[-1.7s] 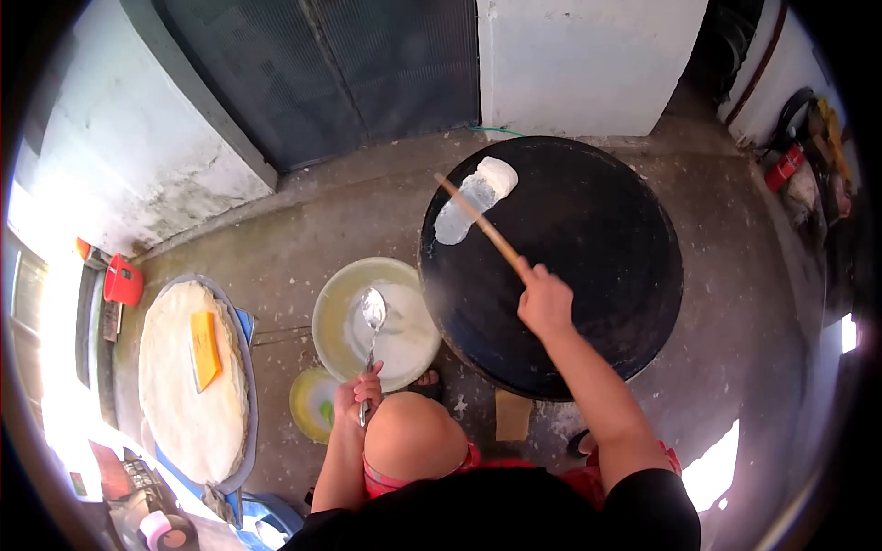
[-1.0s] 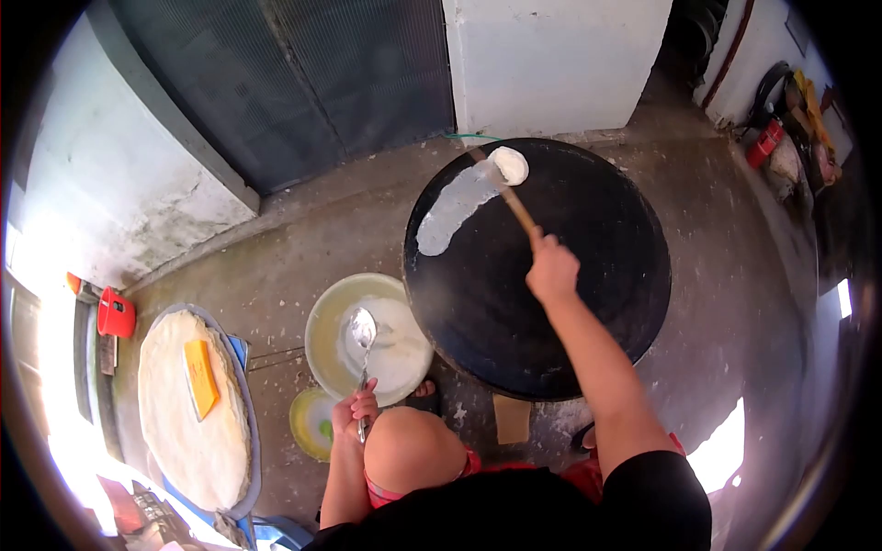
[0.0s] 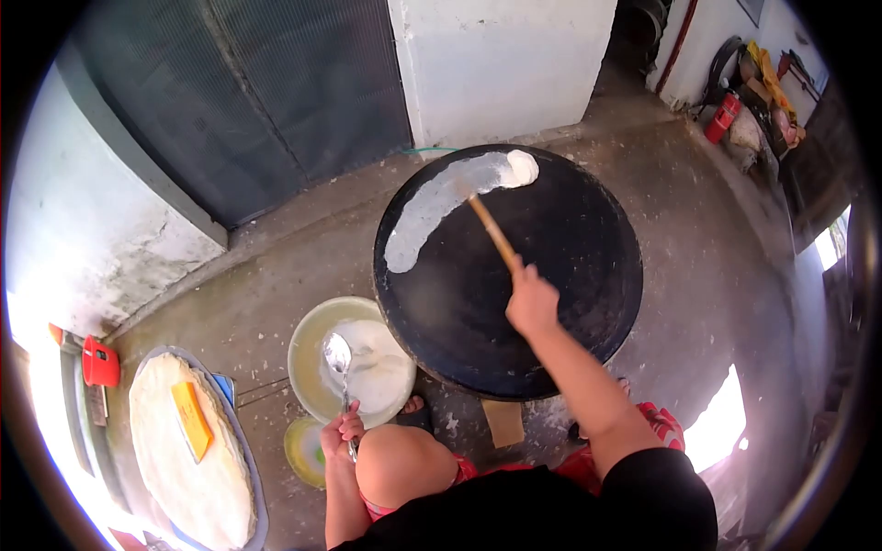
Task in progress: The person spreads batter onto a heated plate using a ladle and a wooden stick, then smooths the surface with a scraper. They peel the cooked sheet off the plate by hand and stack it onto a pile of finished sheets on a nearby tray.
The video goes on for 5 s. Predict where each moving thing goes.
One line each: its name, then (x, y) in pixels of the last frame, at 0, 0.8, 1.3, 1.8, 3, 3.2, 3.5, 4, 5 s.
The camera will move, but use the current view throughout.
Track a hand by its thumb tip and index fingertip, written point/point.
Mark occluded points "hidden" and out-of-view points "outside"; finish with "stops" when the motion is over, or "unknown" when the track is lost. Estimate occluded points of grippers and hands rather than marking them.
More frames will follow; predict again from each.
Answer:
flat wooden spreading stick: (495, 233) (567, 218) (594, 232) (607, 228) (579, 238) (539, 246) (520, 249) (526, 262) (487, 310)
metal ladle: (345, 387) (342, 385) (315, 383) (305, 377) (322, 376) (324, 374) (323, 377) (322, 380) (318, 386)
left hand: (342, 413)/(354, 402) (336, 410)/(350, 403) (313, 413)/(327, 402) (299, 410)/(317, 396) (320, 404)/(336, 394) (320, 404)/(338, 394) (319, 406)/(337, 396) stops
right hand: (520, 292)/(525, 256) (571, 281)/(581, 248) (598, 294)/(609, 270) (620, 261)/(617, 246) (606, 281)/(602, 269) (562, 278)/(558, 268) (549, 272)/(544, 261) (562, 294)/(556, 282) (542, 339)/(534, 325)

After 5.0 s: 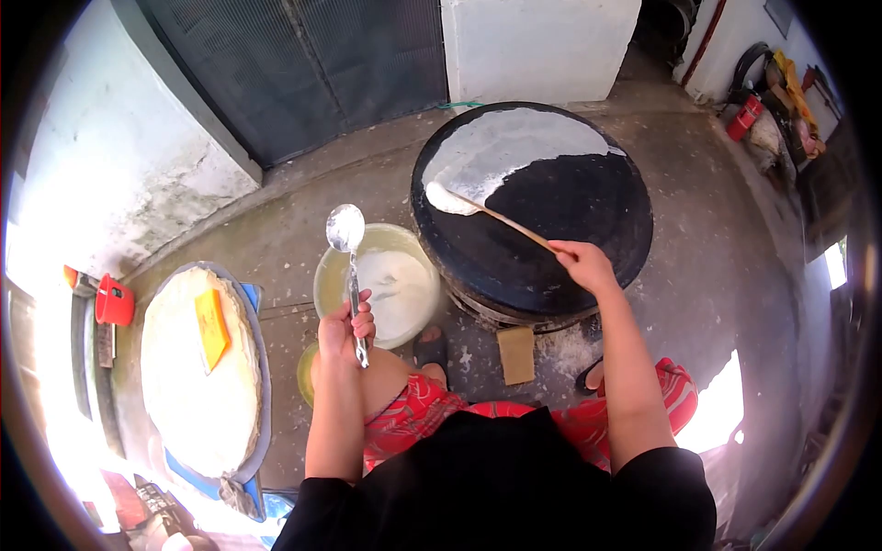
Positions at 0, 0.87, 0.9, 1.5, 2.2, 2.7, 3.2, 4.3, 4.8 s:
flat wooden spreading stick: (513, 225) (426, 223) (420, 222) (457, 259) (481, 289) (528, 308) (527, 303) (631, 262) (641, 235)
metal ladle: (353, 275) (338, 293) (336, 293) (332, 295) (339, 300) (344, 296) (349, 295) (357, 282) (363, 273)
left hand: (348, 299)/(367, 293) (332, 311)/(351, 306) (332, 311)/(350, 307) (329, 313)/(346, 309) (332, 313)/(351, 310) (339, 311)/(357, 309) (345, 309)/(360, 304) (349, 295)/(366, 292) unknown
right hand: (560, 254)/(554, 243) (446, 292)/(452, 255) (436, 286)/(440, 248) (446, 315)/(465, 279) (472, 333)/(490, 298) (515, 359)/(533, 325) (541, 361)/(547, 323) (639, 317)/(640, 293) (652, 283)/(653, 259)

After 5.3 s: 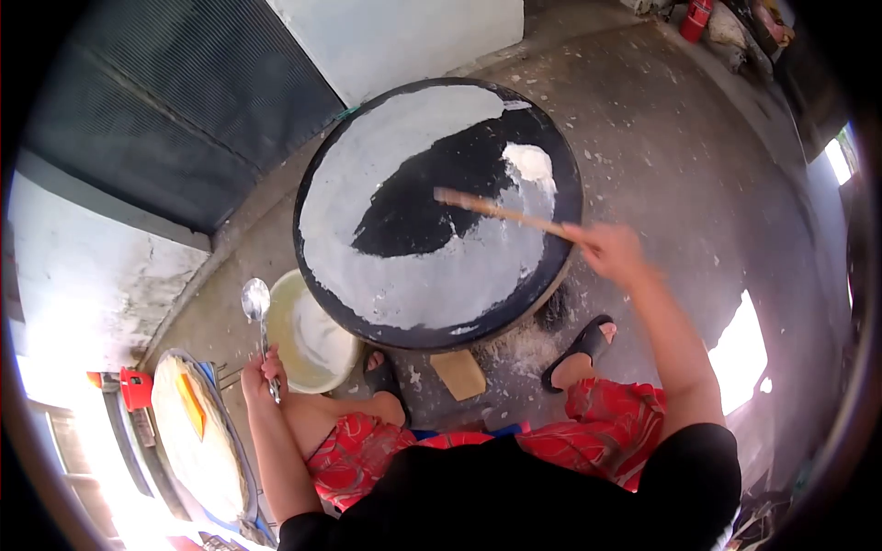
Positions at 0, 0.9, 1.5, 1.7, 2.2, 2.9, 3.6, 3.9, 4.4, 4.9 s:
flat wooden spreading stick: (521, 218) (547, 131) (501, 169) (489, 183) (454, 190) (427, 218) (385, 283) (381, 297) (454, 240) (509, 229)
right hand: (591, 245)/(569, 229) (574, 167)/(564, 149) (528, 202)/(522, 190) (528, 221)/(523, 205) (483, 214)/(480, 203) (476, 247)/(470, 234) (433, 324)/(414, 303) (431, 341)/(412, 318) (493, 303)/(484, 275) (529, 302)/(530, 272)

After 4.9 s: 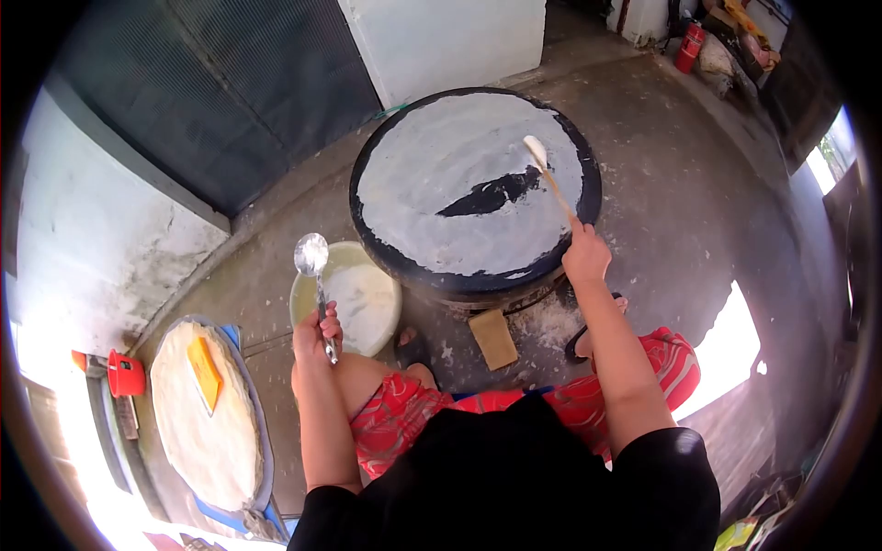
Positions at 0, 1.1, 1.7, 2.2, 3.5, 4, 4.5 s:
flat wooden spreading stick: (557, 190) (578, 214) (504, 244) (495, 255) (580, 240) (582, 255) (571, 264)
metal ladle: (320, 292) (323, 294) (313, 302) (394, 286) (297, 339) (342, 323) (346, 321)
left hand: (315, 307)/(329, 302) (314, 310)/(328, 305) (303, 329)/(324, 317) (395, 308)/(406, 311) (291, 348)/(302, 347) (322, 348)/(329, 341) (326, 339)/(334, 331)
right hand: (573, 248)/(573, 224) (586, 244)/(580, 233) (532, 271)/(528, 259) (520, 284)/(514, 272) (586, 267)/(586, 256) (594, 286)/(589, 274) (579, 305)/(579, 290)

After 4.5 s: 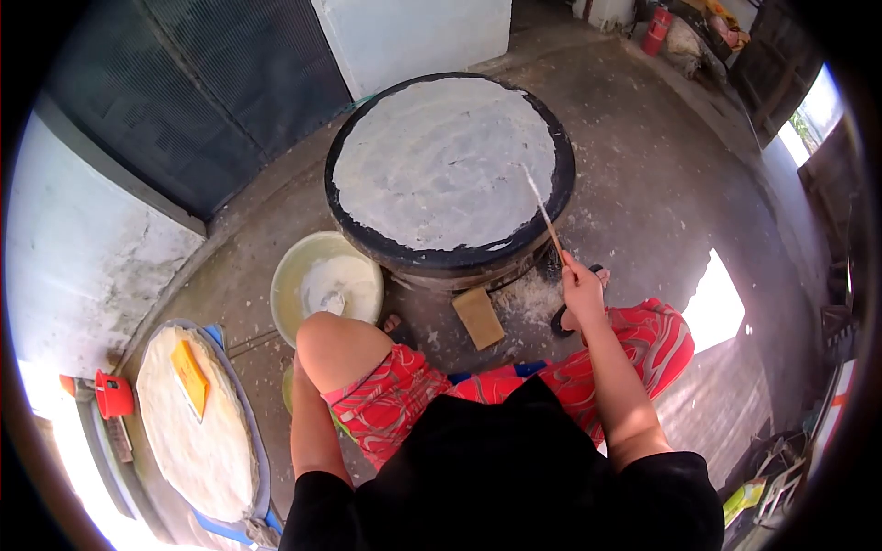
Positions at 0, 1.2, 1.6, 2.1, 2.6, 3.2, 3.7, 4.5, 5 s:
flat wooden spreading stick: (551, 231) (526, 222) (511, 246) (501, 221) (476, 213) (549, 197) (538, 200) (525, 189) (485, 145)
left hand: (311, 328)/(318, 320) (319, 337)/(326, 328) (320, 344)/(328, 335) (308, 379)/(313, 370) (292, 372)/(287, 360) (304, 367)/(290, 350) stops
right hand: (563, 271)/(561, 257) (545, 255)/(542, 238) (542, 267)/(534, 251) (521, 262)/(517, 230) (497, 249)/(490, 228) (565, 226)/(560, 212) (557, 234)/(554, 214) (544, 206)/(535, 197) (501, 171)/(497, 164)

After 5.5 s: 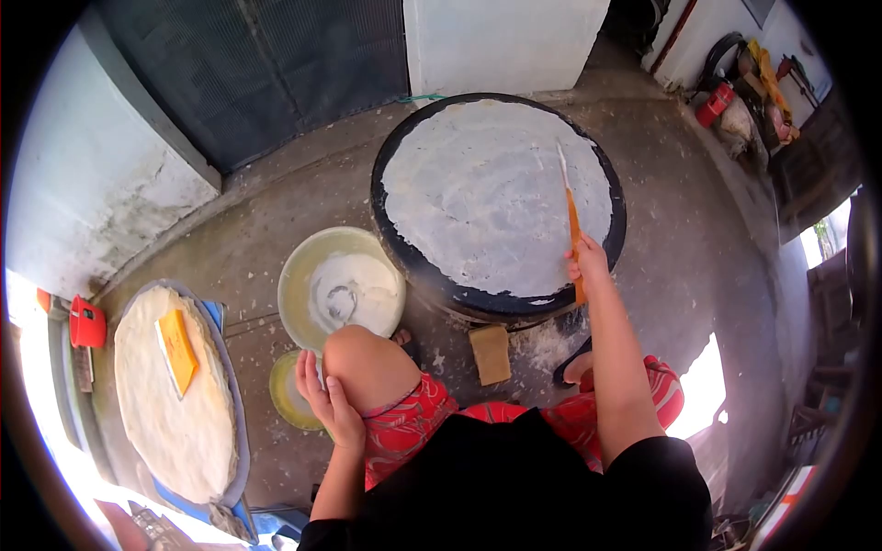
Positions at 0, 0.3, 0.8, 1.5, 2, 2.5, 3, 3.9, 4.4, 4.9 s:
flat wooden spreading stick: (573, 220) (599, 228) (493, 204) (476, 150) (483, 169) (485, 179) (480, 245) (463, 260) (420, 271) (300, 376)
right hand: (574, 242)/(568, 232) (592, 256)/(590, 246) (509, 226)/(500, 212) (491, 174)/(499, 178) (507, 196)/(499, 183) (508, 208)/(500, 196) (513, 282)/(506, 266) (494, 302)/(488, 282) (474, 321)/(467, 296) (325, 364)/(321, 354)

